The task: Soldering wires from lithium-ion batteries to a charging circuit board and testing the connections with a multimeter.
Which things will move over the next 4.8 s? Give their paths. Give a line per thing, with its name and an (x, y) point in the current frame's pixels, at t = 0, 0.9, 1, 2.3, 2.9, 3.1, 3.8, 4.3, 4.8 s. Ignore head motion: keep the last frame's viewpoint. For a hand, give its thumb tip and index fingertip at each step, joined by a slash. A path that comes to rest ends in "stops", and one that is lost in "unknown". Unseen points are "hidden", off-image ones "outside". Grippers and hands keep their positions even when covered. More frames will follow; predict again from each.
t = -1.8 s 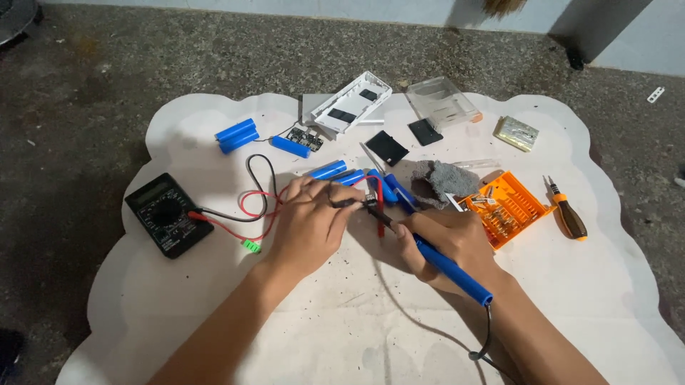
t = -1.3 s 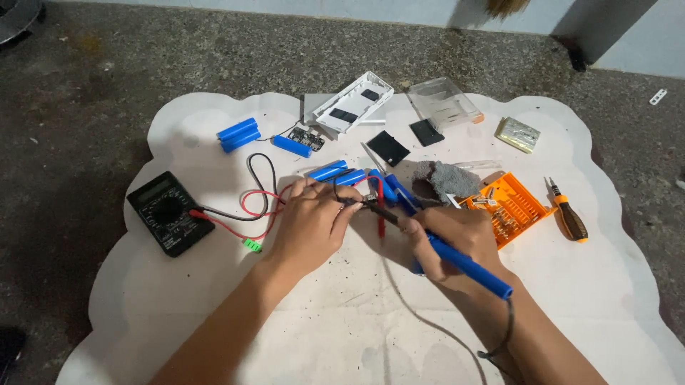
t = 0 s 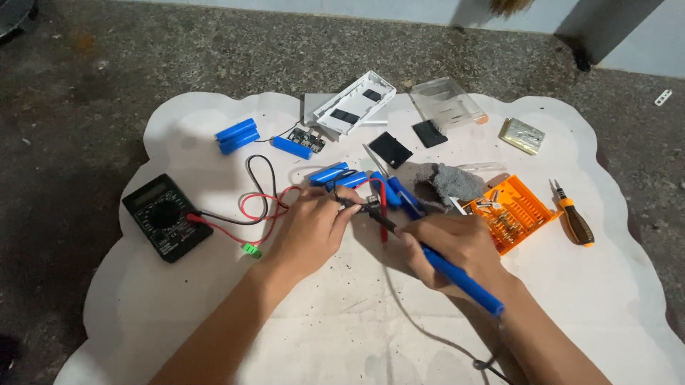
black multimeter probe: (346, 202) (340, 200) (339, 198) (328, 193) (334, 198) (341, 199) (340, 198) stops
left hand: (357, 208)/(361, 201) (352, 207)/(358, 201) (350, 205)/(356, 199) (341, 202)/(348, 197) (344, 203)/(348, 200) stops
right hand: (407, 233)/(402, 244) (410, 230)/(404, 246) (409, 227)/(404, 242) (397, 232)/(399, 249) (394, 234)/(398, 249) (399, 235)/(401, 253) (400, 236)/(402, 254) (394, 239)/(393, 251) (391, 241)/(387, 250)

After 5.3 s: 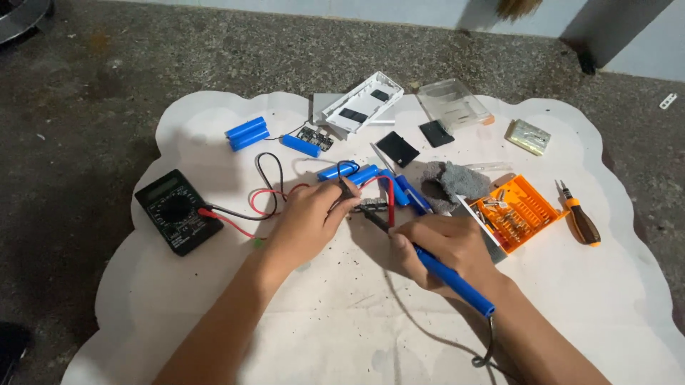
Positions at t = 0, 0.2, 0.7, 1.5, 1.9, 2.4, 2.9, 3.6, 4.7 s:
blue soldering iron: (440, 269) (439, 271) (435, 277) (440, 271) (442, 270) (446, 273) (464, 267) (461, 252) (452, 263)
right hand: (397, 235)/(394, 244) (396, 238)/(393, 245) (392, 241)/(389, 248) (397, 237)/(393, 244) (402, 235)/(397, 244) (401, 238)/(397, 244) (418, 229)/(409, 239) (418, 219)/(418, 241) (410, 225)/(403, 235)

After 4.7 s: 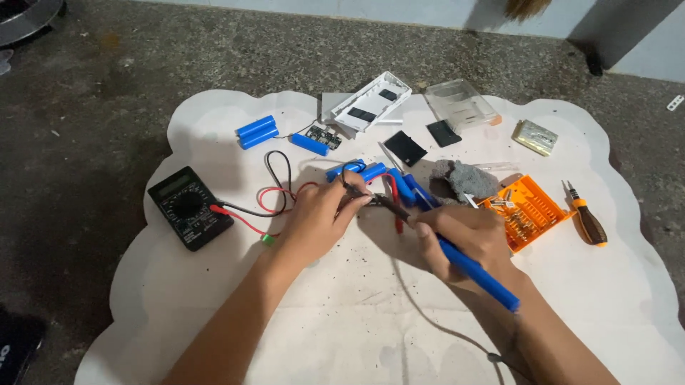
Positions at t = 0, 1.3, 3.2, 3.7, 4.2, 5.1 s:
blue soldering iron: (461, 262) (477, 265) (478, 257) stops
black multimeter probe: (354, 191) (348, 225) stops
left hand: (364, 198)/(365, 187) (130, 359)/(135, 340) unknown
right hand: (419, 224)/(413, 234) (428, 227)/(418, 234) (431, 223)/(423, 227) stops

